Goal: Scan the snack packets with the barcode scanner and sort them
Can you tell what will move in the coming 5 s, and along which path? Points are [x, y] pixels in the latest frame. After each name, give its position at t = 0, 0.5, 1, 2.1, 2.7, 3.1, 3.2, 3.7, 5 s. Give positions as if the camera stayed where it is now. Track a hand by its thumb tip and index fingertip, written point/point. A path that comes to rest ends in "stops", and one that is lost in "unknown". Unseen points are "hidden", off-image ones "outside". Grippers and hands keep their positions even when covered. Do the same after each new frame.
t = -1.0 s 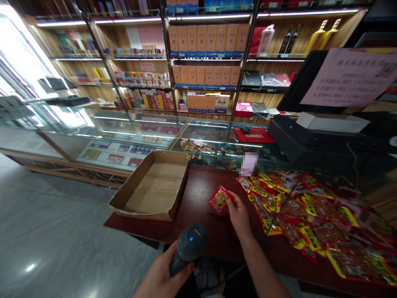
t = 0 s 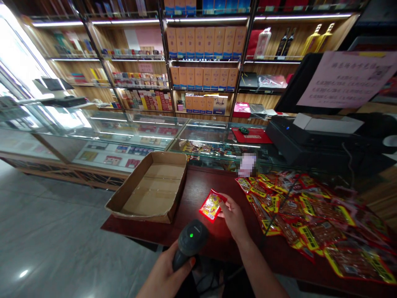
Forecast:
black barcode scanner: [190, 243] [184, 236] [195, 239] [194, 241] [193, 241] [195, 243] [195, 244] [191, 240] [189, 239]
small red snack packet: [212, 205] [189, 179] [161, 194] stops
small red snack packet: [244, 185] [244, 185] [244, 182] [220, 222] [220, 207] [222, 196] [222, 196] [217, 198] [147, 202]
left hand: [197, 257]/[197, 249] [192, 252]/[189, 245] [202, 253]/[199, 245] [199, 257]/[197, 244] [198, 258]/[197, 242] [201, 261]/[199, 256] [202, 262]/[200, 258] [199, 255]/[197, 252] [199, 253]/[193, 253]
right hand: [219, 199]/[217, 195] [197, 177]/[196, 172] [241, 190]/[241, 181] [222, 216]/[223, 208] [218, 202]/[217, 203] [225, 197]/[223, 196] [225, 198]/[223, 196] [221, 199]/[220, 197] [192, 179]/[191, 173]

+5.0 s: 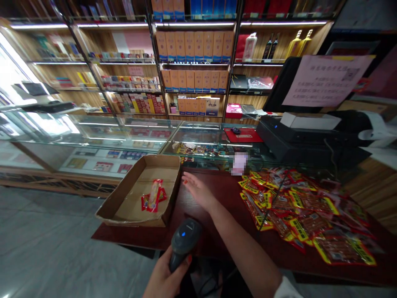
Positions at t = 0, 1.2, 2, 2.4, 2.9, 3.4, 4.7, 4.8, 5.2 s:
black barcode scanner: [184, 241] [187, 240] [186, 239] [188, 239] [186, 240] [187, 237] [190, 237] [191, 237] [195, 237]
yellow-edged snack packet: hidden [218, 204] [219, 203] [217, 206] [171, 186] [137, 208] stops
small red snack packet: hidden hidden hidden hidden hidden [245, 183] [225, 198] [224, 199] [222, 198]
left hand: [194, 254]/[189, 255] [196, 252]/[192, 252] [194, 251]/[190, 252] [196, 252]/[192, 251] [196, 252]/[191, 252] [196, 249]/[192, 252] [197, 248]/[194, 246] [198, 248]/[195, 244] [202, 251]/[199, 250]
right hand: [185, 181]/[184, 175] [216, 206]/[225, 197] [226, 206]/[222, 196] [225, 210]/[220, 199] [182, 189]/[184, 175] [239, 190]/[240, 181] [228, 201]/[225, 200] [228, 201]/[224, 201] [223, 203]/[221, 201]

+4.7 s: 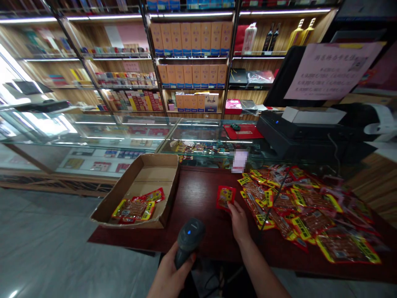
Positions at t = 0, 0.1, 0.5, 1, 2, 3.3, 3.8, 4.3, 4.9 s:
small red snack packet: [225, 197] [224, 197] [222, 197] [220, 198] [220, 198] [184, 179] [149, 197] stops
yellow-edged snack packet: hidden hidden hidden hidden hidden [246, 182] [248, 182] [212, 199] [213, 201]
left hand: [197, 251]/[194, 247] [197, 251]/[195, 245] [202, 254]/[198, 253] [202, 256]/[200, 255] [203, 257]/[200, 256] [194, 260]/[191, 258] [197, 256]/[192, 257] unknown
right hand: [228, 200]/[225, 199] [228, 201]/[225, 200] [224, 202]/[221, 201] [223, 201]/[219, 200] [222, 203]/[220, 200] [189, 187]/[187, 182] [239, 193]/[245, 183] [216, 209]/[218, 199] [220, 209]/[220, 202]

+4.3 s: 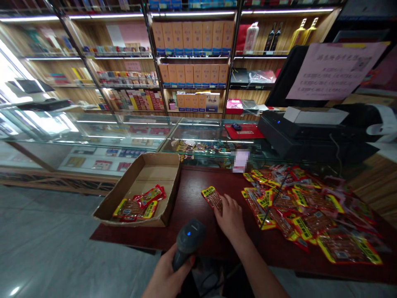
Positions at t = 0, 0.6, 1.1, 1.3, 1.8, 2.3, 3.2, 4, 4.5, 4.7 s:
yellow-edged snack packet: [213, 199] [214, 201] [215, 200] [215, 200] [214, 197] [154, 191] stops
small clear snack packet: hidden hidden hidden hidden hidden hidden [223, 204] [215, 204] stops
right hand: [217, 208]/[219, 199] [220, 209]/[221, 202] [223, 207]/[226, 197] [222, 206]/[226, 196] [219, 198]/[223, 188] [217, 192]/[222, 180] [233, 209]/[231, 196] [222, 213]/[219, 199] stops

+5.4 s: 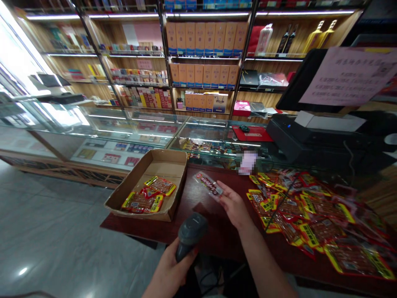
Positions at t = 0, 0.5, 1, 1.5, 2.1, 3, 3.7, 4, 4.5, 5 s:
small clear snack packet: [208, 185] [154, 194] [154, 194] [154, 194] [154, 194] hidden hidden hidden hidden hidden
yellow-edged snack packet: [256, 197] [256, 197] [221, 201] [226, 200] [229, 203] [155, 183] stops
yellow-edged snack packet: hidden hidden [262, 210] [262, 210] [262, 210] [262, 210] [225, 204] [221, 204] [221, 204] [197, 179]
left hand: [202, 246]/[196, 247] [198, 250]/[192, 254] [206, 249]/[199, 252] [204, 247]/[197, 237] [203, 251]/[198, 250] [197, 249]/[192, 250] [199, 247]/[193, 246] [202, 247]/[196, 241] [204, 252]/[198, 249] [199, 247]/[193, 246]
right hand: [214, 194]/[213, 180] [236, 197]/[242, 186] [222, 211]/[224, 197] [231, 210]/[228, 200] [234, 212]/[230, 202] [231, 198]/[237, 189] [232, 213]/[237, 204] [231, 211]/[231, 203] [232, 212]/[232, 205] [202, 189]/[205, 182]

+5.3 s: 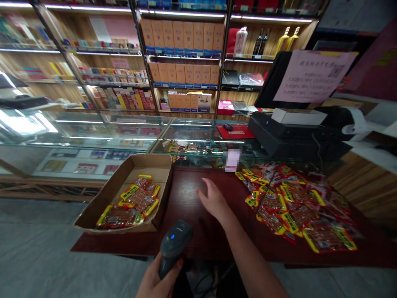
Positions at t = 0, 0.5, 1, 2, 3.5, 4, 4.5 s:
black barcode scanner: [174, 244] [183, 240] [174, 245] [178, 245] [177, 242] [177, 242] [175, 246]
yellow-edged snack packet: [255, 198] [254, 197] [209, 198] [210, 203] [144, 202] stops
yellow-edged snack packet: hidden hidden [249, 176] [249, 176] [249, 175] [222, 201] [218, 210]
left hand: [184, 257]/[179, 262] [192, 253]/[186, 256] [184, 256]/[179, 258] [189, 261]/[184, 258] [187, 255]/[181, 257] [187, 255]/[182, 258] [185, 258]/[181, 259]
right hand: [199, 191]/[203, 179] [237, 203]/[240, 199] [209, 196]/[207, 191] [215, 205]/[215, 200] [241, 184]/[242, 179] [211, 222]/[207, 215] [220, 210]/[226, 188]

